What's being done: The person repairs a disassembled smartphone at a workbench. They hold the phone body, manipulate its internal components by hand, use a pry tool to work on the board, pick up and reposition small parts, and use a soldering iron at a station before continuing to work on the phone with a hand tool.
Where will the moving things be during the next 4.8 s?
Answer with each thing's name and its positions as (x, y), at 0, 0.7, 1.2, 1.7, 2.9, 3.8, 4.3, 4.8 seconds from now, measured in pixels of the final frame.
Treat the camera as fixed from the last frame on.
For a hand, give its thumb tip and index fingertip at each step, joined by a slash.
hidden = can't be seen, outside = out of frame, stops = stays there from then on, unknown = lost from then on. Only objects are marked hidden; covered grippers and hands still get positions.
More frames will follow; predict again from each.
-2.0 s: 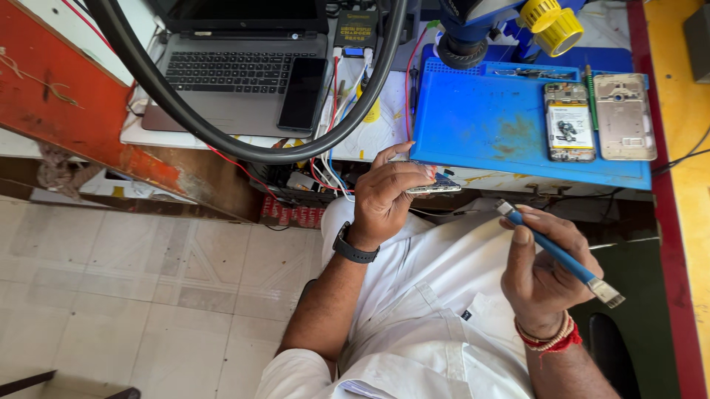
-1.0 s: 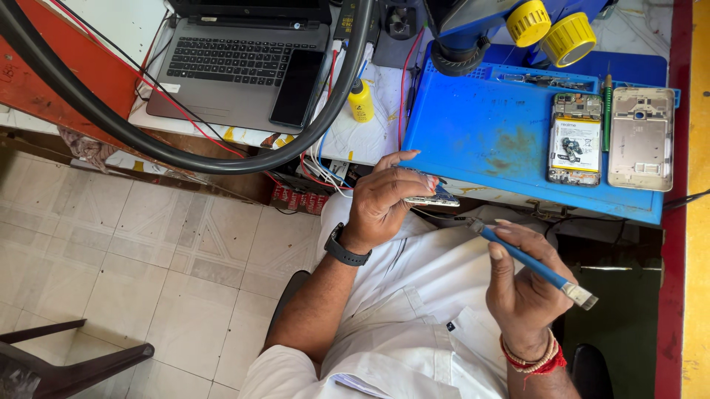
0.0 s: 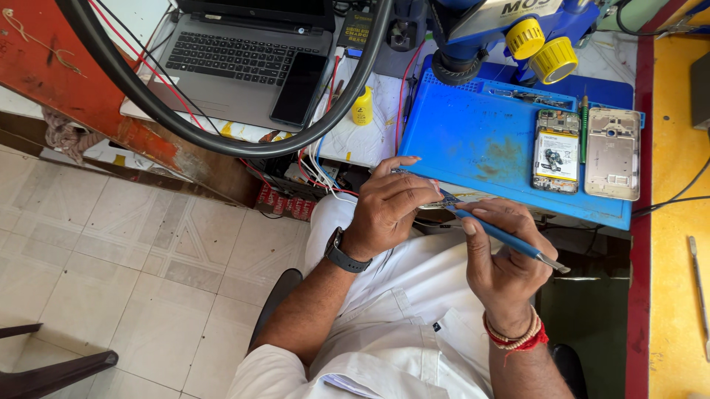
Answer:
disassembled phone body: (428, 194) (436, 196) (437, 200) (431, 200) (453, 149) (443, 141) (450, 142) (454, 139)
blue double-ended pry tool: (506, 237) (517, 232) (514, 242) (509, 242) (515, 142) (493, 135) stops
green-handled precision knife: (584, 130) (584, 130) (584, 130) (584, 130) (584, 130) (584, 115) (593, 124) (603, 133)
left hand: (424, 194)/(437, 196) (431, 198)/(443, 196) (432, 199)/(447, 198) (422, 197)/(441, 196) (452, 151)/(451, 147) (440, 141)/(444, 138) (441, 142)/(446, 142) (447, 136)/(449, 135)
right hand: (466, 213)/(480, 212) (481, 216)/(489, 211) (481, 219)/(489, 214) (474, 218)/(481, 212) (499, 158)/(514, 167) (587, 138)/(594, 141) (582, 100)/(597, 104) (632, 58)/(638, 67)

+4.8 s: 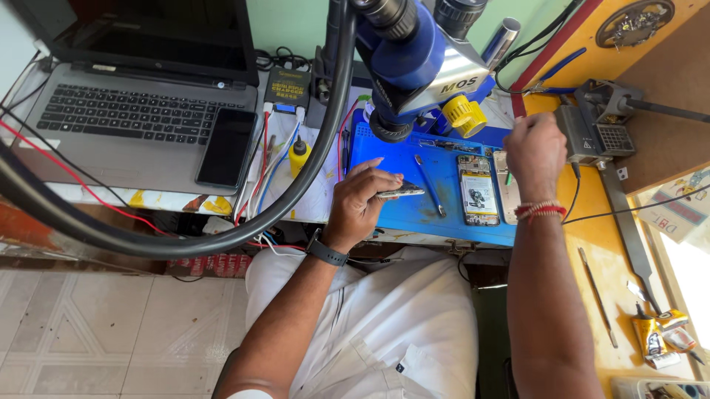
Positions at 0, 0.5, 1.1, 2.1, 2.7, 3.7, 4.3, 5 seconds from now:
green-handled precision knife: (509, 173) (481, 217) (499, 256) (507, 232) (499, 233) (527, 225) (523, 225) (521, 226)
left hand: (390, 187)/(393, 187) (395, 185)/(392, 183) (388, 190)/(397, 188) (400, 189)/(410, 184) (395, 190)/(411, 187) (388, 194)/(405, 191) stops
right hand: (517, 114)/(521, 120) (473, 193)/(460, 180) (446, 214)/(448, 208) (443, 207)/(455, 202) (437, 207)/(449, 203) (447, 210)/(453, 208) (440, 209)/(449, 209) (439, 208)/(450, 209)

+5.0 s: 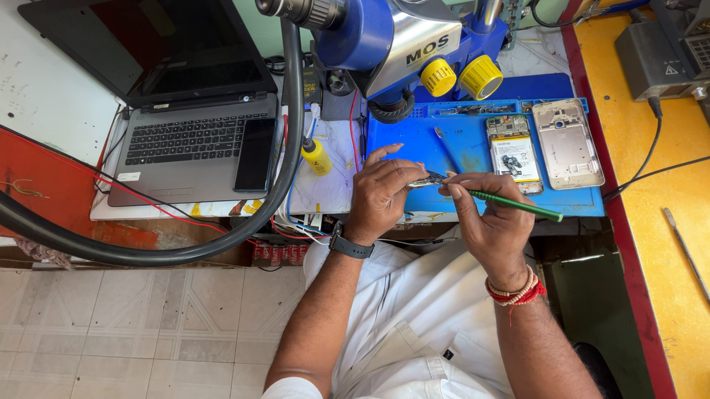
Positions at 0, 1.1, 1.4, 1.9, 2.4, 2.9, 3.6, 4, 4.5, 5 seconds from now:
disassembled phone body: (420, 177) (413, 180) (398, 191) (381, 208) (381, 209) (383, 213) (382, 219) stops
green-handled precision knife: (506, 202) (500, 208) (496, 213) (473, 228) (465, 240) (478, 235) (467, 239) stops
left hand: (408, 177)/(423, 174) (403, 178)/(412, 177) (393, 189)/(397, 188) (371, 205)/(380, 204) (368, 206)/(382, 207) (370, 209)/(382, 209) (364, 214)/(381, 214) stops
right hand: (452, 185)/(465, 184) (450, 193)/(460, 190) (444, 200)/(451, 200) (421, 217)/(430, 217) (414, 223)/(427, 222) (425, 221)/(434, 221) (415, 226)/(425, 225) stops

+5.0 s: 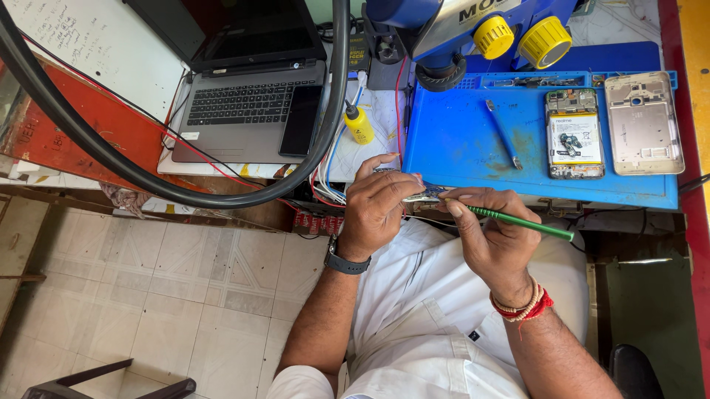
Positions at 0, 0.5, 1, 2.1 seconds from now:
disassembled phone body: (419, 190) (420, 189) (408, 186) (461, 201)
green-handled precision knife: (510, 219) (512, 221) (547, 231) outside
left hand: (402, 186)/(419, 187) (403, 184)/(420, 187) (395, 188)/(408, 193) (479, 232)/(476, 239)
right hand: (453, 201)/(467, 202) (455, 201)/(469, 203) (487, 202)/(502, 202) outside

